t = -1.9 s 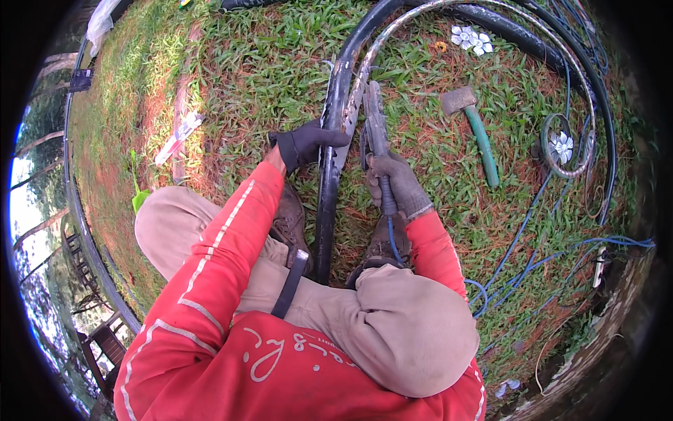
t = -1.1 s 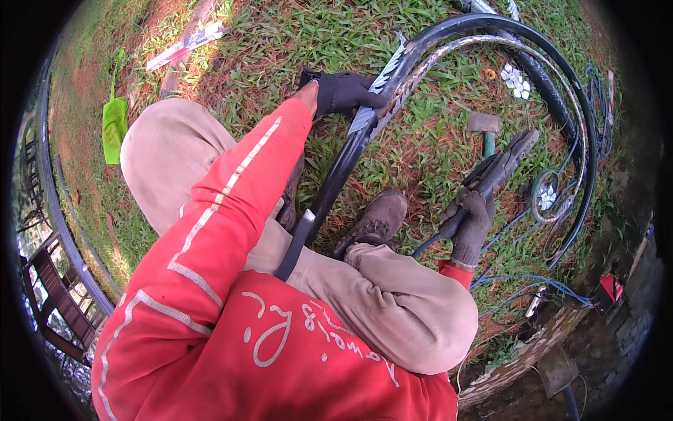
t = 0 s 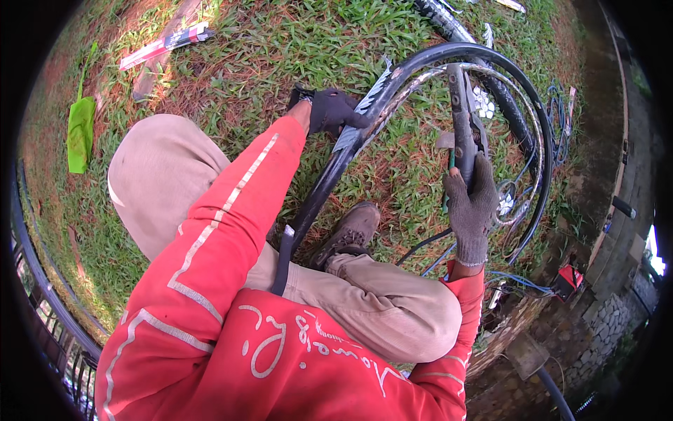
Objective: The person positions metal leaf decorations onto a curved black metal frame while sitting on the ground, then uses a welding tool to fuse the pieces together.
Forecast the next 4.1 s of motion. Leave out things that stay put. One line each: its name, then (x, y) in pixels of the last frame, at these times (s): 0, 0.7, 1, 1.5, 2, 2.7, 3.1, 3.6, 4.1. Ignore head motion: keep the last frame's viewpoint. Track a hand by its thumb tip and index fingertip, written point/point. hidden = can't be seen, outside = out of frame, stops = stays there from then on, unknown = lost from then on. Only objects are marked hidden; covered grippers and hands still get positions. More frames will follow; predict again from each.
welding electrode holder: (464, 126) (449, 125) (443, 125) (431, 122) (436, 120) (427, 123) stops
left hand: (368, 125)/(364, 124) (364, 128)/(358, 125) (367, 130)/(358, 127) (369, 130)/(349, 127) (364, 127)/(350, 131) (370, 132)/(347, 129) (375, 127)/(351, 129) (365, 130)/(345, 128) (365, 127)/(351, 128)
right hand: (452, 171)/(472, 156) (440, 166)/(462, 146) (439, 166)/(458, 148) (428, 159)/(446, 137) (430, 157)/(450, 136) (425, 160)/(442, 140) stops

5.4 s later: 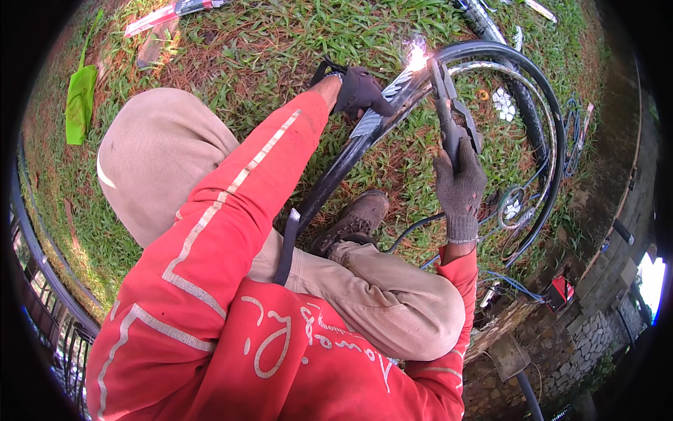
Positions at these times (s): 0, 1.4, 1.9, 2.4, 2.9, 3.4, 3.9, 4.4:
welding electrode holder: (448, 118) (452, 117) (454, 119) (390, 199) (382, 184) stops
left hand: (390, 114)/(372, 109) (384, 112)/(378, 114) (389, 118)/(369, 113) (393, 110)/(372, 111) (393, 113)/(370, 106) (389, 113)/(366, 105) (370, 111)/(349, 98) (373, 113)/(352, 100)
right hand: (442, 153)/(461, 138) (444, 154)/(461, 140) (447, 159)/(464, 145) (429, 237)/(420, 205) (418, 229)/(411, 190) stops

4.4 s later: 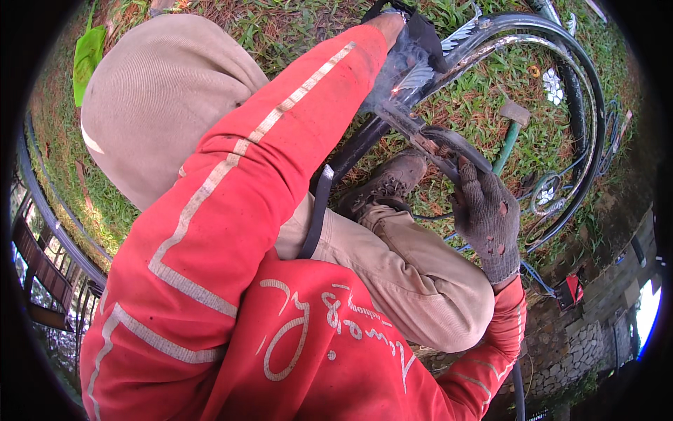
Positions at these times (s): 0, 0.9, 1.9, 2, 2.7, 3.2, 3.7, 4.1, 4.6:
welding electrode holder: (431, 142) (434, 141) (435, 142) (435, 142) (433, 144) (436, 141) (437, 140) (487, 140) (550, 170)
serrated silver metal leaf: (441, 49) (441, 49) (442, 49) (442, 50) (441, 50) (441, 50) (442, 50) (434, 47) (428, 38)
left hand: (420, 68)/(397, 51) (417, 65)/(395, 49) (420, 67)/(399, 52) (421, 68)/(400, 53) (424, 68)/(405, 54) (430, 70)/(412, 57) (432, 73)/(416, 60) (430, 71)/(411, 57) (436, 54)/(424, 57)
right hand: (461, 198)/(464, 155) (462, 195)/(466, 153) (463, 198)/(469, 152) (463, 197)/(469, 152) (464, 197)/(466, 156) (465, 196)/(470, 153) (466, 191)/(470, 151) (495, 200)/(518, 173) (517, 210)/(542, 203)

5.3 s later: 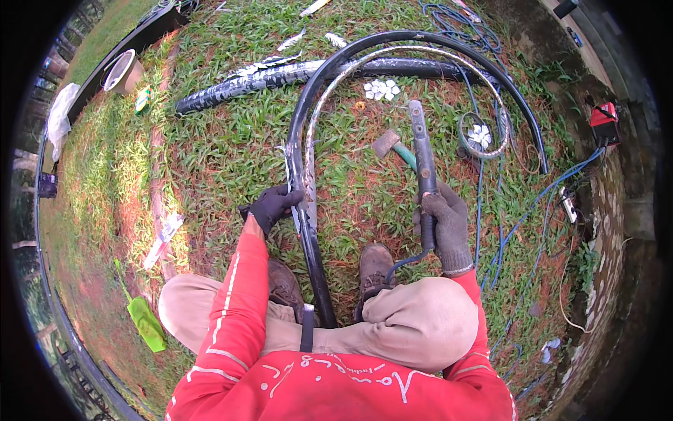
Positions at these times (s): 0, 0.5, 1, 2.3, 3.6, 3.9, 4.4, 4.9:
welding electrode holder: (424, 168) (434, 176) (441, 181) (433, 187) stops
red and white welding rod packet: (162, 241) (162, 241) (162, 241) hidden (153, 248) (150, 247) stops
left hand: (301, 194)/(304, 195) (299, 190)/(302, 194) (300, 190)/(304, 195) (180, 221)/(178, 221) (185, 225)/(183, 225) (184, 226)/(182, 225) (185, 231)/(185, 230) (184, 236)/(185, 234)
right hand: (427, 196)/(423, 184) (418, 207)/(424, 194) (427, 210)/(429, 202) (423, 210)/(427, 203) (419, 213)/(423, 209) stops

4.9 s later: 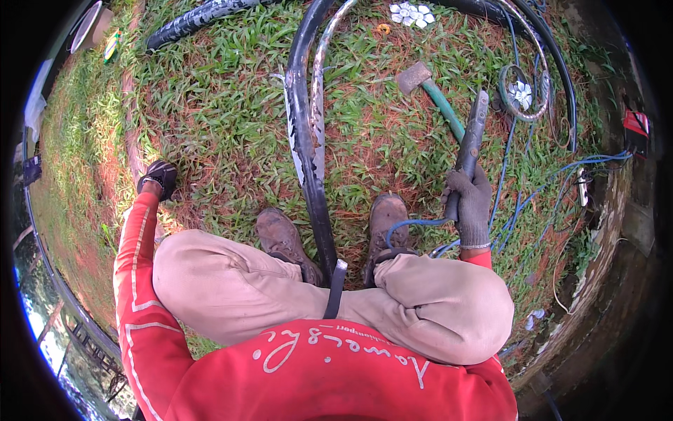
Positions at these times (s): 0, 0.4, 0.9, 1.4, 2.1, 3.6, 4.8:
welding electrode holder: (469, 152) (468, 152) (471, 153) (471, 152) (468, 152) (456, 145) (449, 134)
red and white welding rod packet: (129, 210) (133, 212) (161, 190) (141, 204) (146, 201) (151, 193) (151, 193)
thin welding rod: hidden hidden hidden hidden hidden (261, 65) (150, 132)
left hand: (169, 185)/(169, 182) (176, 182)/(177, 181) (176, 148)/(179, 139) (181, 182)/(180, 180) (192, 173)/(191, 170) (272, 22)/(272, 11) (155, 145)/(149, 145)
right hand: (453, 177)/(454, 171) (454, 173)/(455, 166) (458, 172)/(460, 163) (460, 172)/(462, 163) (454, 174)/(457, 170) (442, 172)/(445, 166) (441, 165)/(444, 156)

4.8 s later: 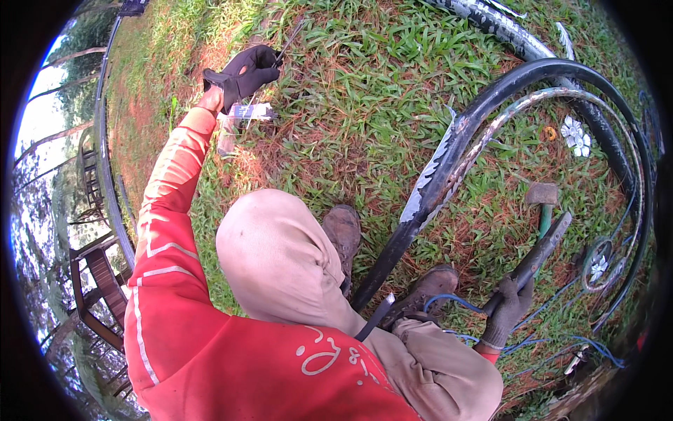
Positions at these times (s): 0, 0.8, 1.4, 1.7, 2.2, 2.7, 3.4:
thin welding rod: (280, 57) (296, 46) (307, 52) (307, 52) (312, 57) (309, 95) hidden
left hand: (277, 73)/(271, 68) (291, 61)/(295, 48) (302, 67)/(305, 55) (302, 68)/(306, 57) (302, 71)/(308, 62) (289, 98)/(296, 96) (242, 115)/(241, 114)

